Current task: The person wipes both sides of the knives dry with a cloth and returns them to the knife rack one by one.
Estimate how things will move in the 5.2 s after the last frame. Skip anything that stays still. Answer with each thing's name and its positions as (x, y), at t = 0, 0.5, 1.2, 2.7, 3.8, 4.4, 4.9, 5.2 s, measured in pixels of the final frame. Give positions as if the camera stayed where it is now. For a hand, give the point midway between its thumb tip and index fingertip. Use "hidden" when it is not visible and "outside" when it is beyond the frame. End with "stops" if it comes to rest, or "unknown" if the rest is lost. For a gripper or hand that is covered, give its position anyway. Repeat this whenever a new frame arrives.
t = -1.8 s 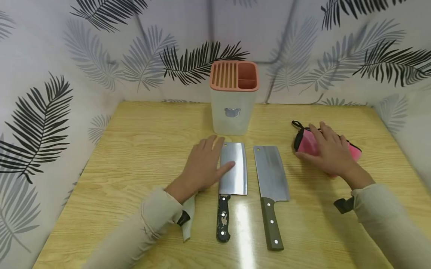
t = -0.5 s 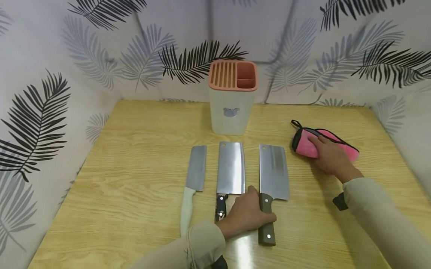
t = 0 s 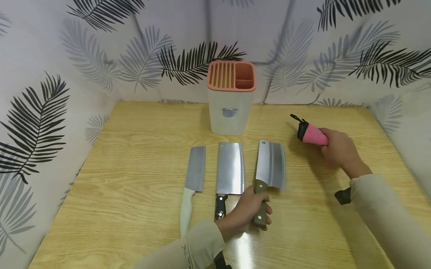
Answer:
large cleaver with olive-brown handle: (269, 175) (269, 167) (272, 151) (269, 149) (280, 152) (282, 161) (270, 154) (264, 146)
pink cloth with black trim: (317, 136) (300, 132) (271, 162) (278, 153) (284, 140) (326, 103) (292, 144) (264, 159)
left hand: (265, 188) (268, 181) (262, 190) (262, 183) (263, 191) (264, 194) (263, 184) (257, 178)
right hand: (311, 137) (296, 133) (267, 164) (280, 145) (277, 143) (325, 101) (295, 137) (262, 160)

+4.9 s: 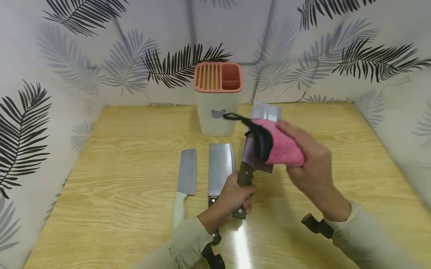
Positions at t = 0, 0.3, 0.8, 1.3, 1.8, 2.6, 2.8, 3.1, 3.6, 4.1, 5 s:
large cleaver with olive-brown handle: (259, 153) (252, 145) (260, 147) (267, 154) (266, 155) (260, 141) (264, 145) (269, 155) (277, 167) (270, 158) (266, 148)
pink cloth with black trim: (277, 143) (252, 159) (259, 144) (275, 117) (318, 87) (253, 168) (258, 163) (270, 149) (288, 123) (327, 99) (263, 156)
left hand: (253, 183) (247, 178) (252, 181) (255, 186) (254, 188) (249, 180) (253, 187) (256, 190) (258, 197) (258, 181) (253, 178)
right hand: (281, 136) (251, 159) (260, 148) (272, 116) (319, 89) (254, 168) (254, 161) (262, 149) (289, 122) (334, 96) (263, 156)

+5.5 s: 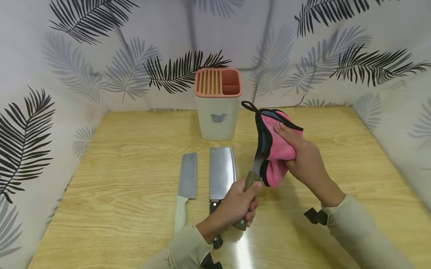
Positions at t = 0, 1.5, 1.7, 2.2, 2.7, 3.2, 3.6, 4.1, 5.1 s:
large cleaver with olive-brown handle: (265, 160) (262, 156) (262, 155) (261, 148) (269, 163) (267, 158) (265, 152) (258, 146) (270, 157)
pink cloth with black trim: (277, 143) (306, 121) (313, 114) (258, 164) (278, 136) (327, 104) (335, 101) (247, 165) (315, 103)
left hand: (258, 185) (254, 178) (254, 176) (253, 187) (259, 192) (254, 180) (258, 177) (252, 185) (260, 194)
right hand: (275, 138) (306, 123) (306, 120) (260, 163) (276, 138) (324, 109) (332, 112) (251, 169) (316, 105)

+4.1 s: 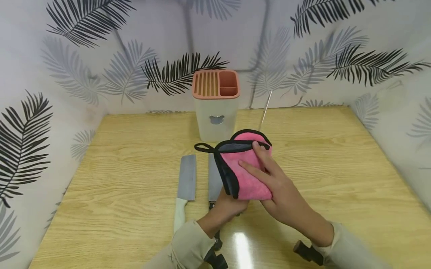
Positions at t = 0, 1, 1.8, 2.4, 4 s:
large cleaver with olive-brown handle: (256, 146) (268, 157) (268, 154) (268, 152) (266, 146)
pink cloth with black trim: (245, 166) (313, 103) (249, 164) (266, 139) (255, 155)
left hand: (250, 186) (259, 195) unknown
right hand: (249, 170) (313, 105) (251, 166) (264, 142) (257, 157)

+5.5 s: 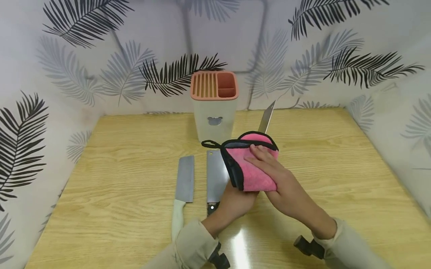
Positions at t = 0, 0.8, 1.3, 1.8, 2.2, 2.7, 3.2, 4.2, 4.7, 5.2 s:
large cleaver with olive-brown handle: (259, 147) (268, 157) (262, 146) (262, 152) (263, 157) (266, 153) (264, 148) (275, 159) (259, 148) (263, 151)
pink cloth with black trim: (250, 162) (300, 113) (270, 150) (251, 158) (276, 122) (322, 103) (256, 169) (304, 116) (320, 114) (250, 161)
left hand: (254, 176) (258, 195) (254, 184) unknown
right hand: (253, 163) (293, 119) (273, 147) (256, 162) (277, 128) (324, 104) (259, 169) (304, 117) (324, 114) (251, 165)

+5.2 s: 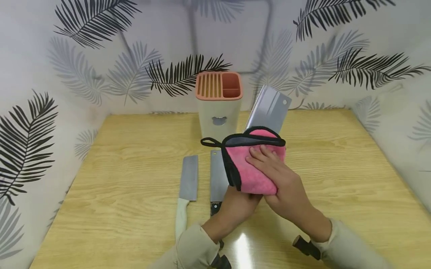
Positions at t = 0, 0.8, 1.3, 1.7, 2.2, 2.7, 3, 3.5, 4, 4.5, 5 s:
large cleaver with olive-brown handle: (267, 151) (273, 155) (265, 151) (267, 146) (271, 155) (276, 159) (268, 152) (266, 146) (268, 157) (272, 156) (264, 143)
pink cloth with black trim: (254, 161) (312, 114) (322, 129) (262, 167) (277, 143) (325, 108) (322, 122) (262, 164) (278, 139) (324, 105) (275, 159)
right hand: (255, 164) (310, 112) (324, 121) (262, 166) (274, 145) (322, 104) (320, 116) (259, 165) (274, 142) (319, 108) (282, 151)

